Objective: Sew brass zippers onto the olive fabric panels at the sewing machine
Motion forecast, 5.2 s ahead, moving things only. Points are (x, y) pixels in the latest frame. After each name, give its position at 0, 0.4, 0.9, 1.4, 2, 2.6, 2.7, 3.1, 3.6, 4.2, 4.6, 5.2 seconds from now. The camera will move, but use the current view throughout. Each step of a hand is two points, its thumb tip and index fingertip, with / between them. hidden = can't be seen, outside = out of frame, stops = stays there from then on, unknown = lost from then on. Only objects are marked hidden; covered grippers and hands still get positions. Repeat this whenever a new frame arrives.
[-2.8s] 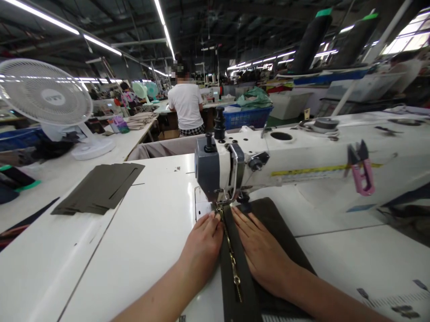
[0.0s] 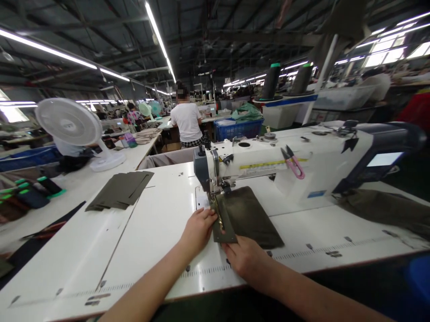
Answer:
olive fabric panel with brass zipper: (239, 216) (241, 215) (239, 205) (237, 201) (233, 201) (234, 202) (235, 202) (236, 201) (234, 202) (235, 201) (236, 198) (235, 196)
left hand: (212, 224)/(220, 218) (215, 225)/(221, 221) (216, 212)/(219, 210) (209, 211)/(217, 206) (219, 226)/(220, 222) (218, 223)/(220, 228) (218, 223)/(220, 228) (219, 223)/(221, 224) (217, 223)/(221, 225) (212, 227)/(220, 220) (212, 223)/(219, 220) (213, 213)/(219, 210)
right hand: (228, 250)/(219, 244) (228, 247)/(219, 244) (223, 230)/(218, 232) (219, 221)/(216, 222) (219, 203)/(217, 207) (222, 199)/(221, 203) (223, 200)/(223, 203) (223, 198)/(224, 200) (224, 191)/(224, 198) (230, 222)/(220, 217) (229, 218)/(220, 214) (227, 208)/(220, 210)

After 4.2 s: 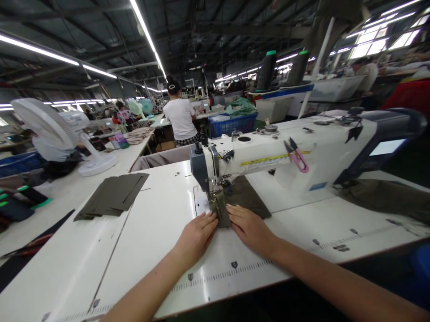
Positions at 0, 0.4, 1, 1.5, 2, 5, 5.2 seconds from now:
olive fabric panel with brass zipper: (236, 199) (237, 197) (236, 194) (230, 190) (229, 191) (250, 218) (248, 215)
left hand: (214, 230)/(222, 221) (214, 226)/(221, 221) (214, 214)/(220, 211) (213, 207)/(217, 206) (212, 206)/(215, 207) (277, 242)/(283, 220) (257, 230)/(264, 220)
right hand: (233, 223)/(221, 217) (232, 218)/(221, 214) (229, 207)/(221, 210) (226, 199)/(223, 205) (226, 199)/(222, 204) unknown

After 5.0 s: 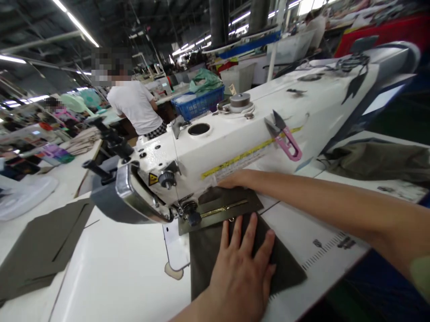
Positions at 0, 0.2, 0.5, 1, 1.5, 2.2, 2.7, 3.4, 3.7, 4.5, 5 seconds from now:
olive fabric panel with brass zipper: (235, 237) (232, 232) (232, 240) (228, 237) (231, 232) (226, 231) (221, 250) (205, 314) (202, 300) (204, 316) (225, 230)
left hand: (275, 266)/(275, 231) (247, 264)/(253, 244) (181, 241)/(187, 234) (182, 238)/(187, 232) (185, 238)/(190, 231) (183, 230)/(186, 232) (179, 253)/(185, 250) (190, 272)/(194, 259) (178, 256)/(182, 253) (192, 260)/(198, 254) (176, 247)/(176, 251)

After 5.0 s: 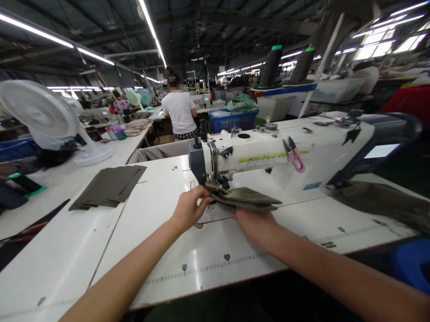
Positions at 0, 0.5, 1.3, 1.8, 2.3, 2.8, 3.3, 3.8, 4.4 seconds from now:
olive fabric panel with brass zipper: (242, 197) (236, 224) (237, 226) (238, 224) (238, 223) (238, 222) (236, 218) (239, 216) (237, 208)
left hand: (209, 198)/(208, 200) (206, 227)/(213, 227) (208, 222)/(218, 209) (210, 222)/(217, 210) (205, 220)/(216, 207) (205, 221)/(215, 206) (206, 216)/(215, 208) (209, 231)/(219, 222) (206, 221)/(217, 214)

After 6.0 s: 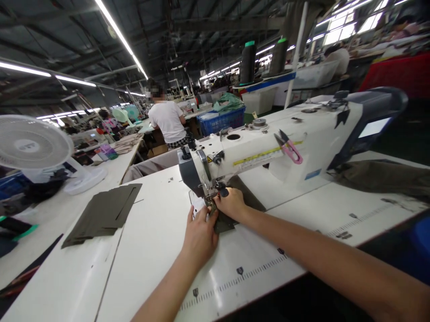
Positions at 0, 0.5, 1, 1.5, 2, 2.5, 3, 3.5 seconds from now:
olive fabric panel with brass zipper: (232, 204) (236, 202) (236, 198) (232, 197) (231, 197) (230, 193) stops
left hand: (210, 232)/(219, 212) (212, 229)/(221, 220) (214, 222)/(221, 216) (211, 220)/(215, 211) (211, 219)/(214, 220) (210, 214)/(213, 212) stops
right hand: (218, 196)/(220, 199) (226, 231)/(217, 222) (225, 221)/(217, 216) (221, 212)/(217, 211) (223, 218)/(217, 213) (219, 213)/(215, 207) (219, 210)/(216, 209) (219, 208)/(215, 210)

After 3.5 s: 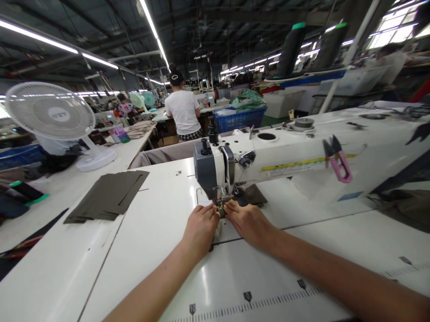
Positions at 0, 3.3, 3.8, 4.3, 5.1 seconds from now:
olive fabric panel with brass zipper: (242, 199) (265, 230) (263, 227) stops
left hand: (219, 217)/(222, 217) (226, 226)/(231, 225) (218, 217)/(222, 219) (219, 216)/(223, 216) (216, 214)/(221, 214)
right hand: (228, 212)/(223, 213) (246, 179)/(246, 178) (230, 214)/(223, 212) (231, 214)/(224, 210) (229, 211)/(224, 212)

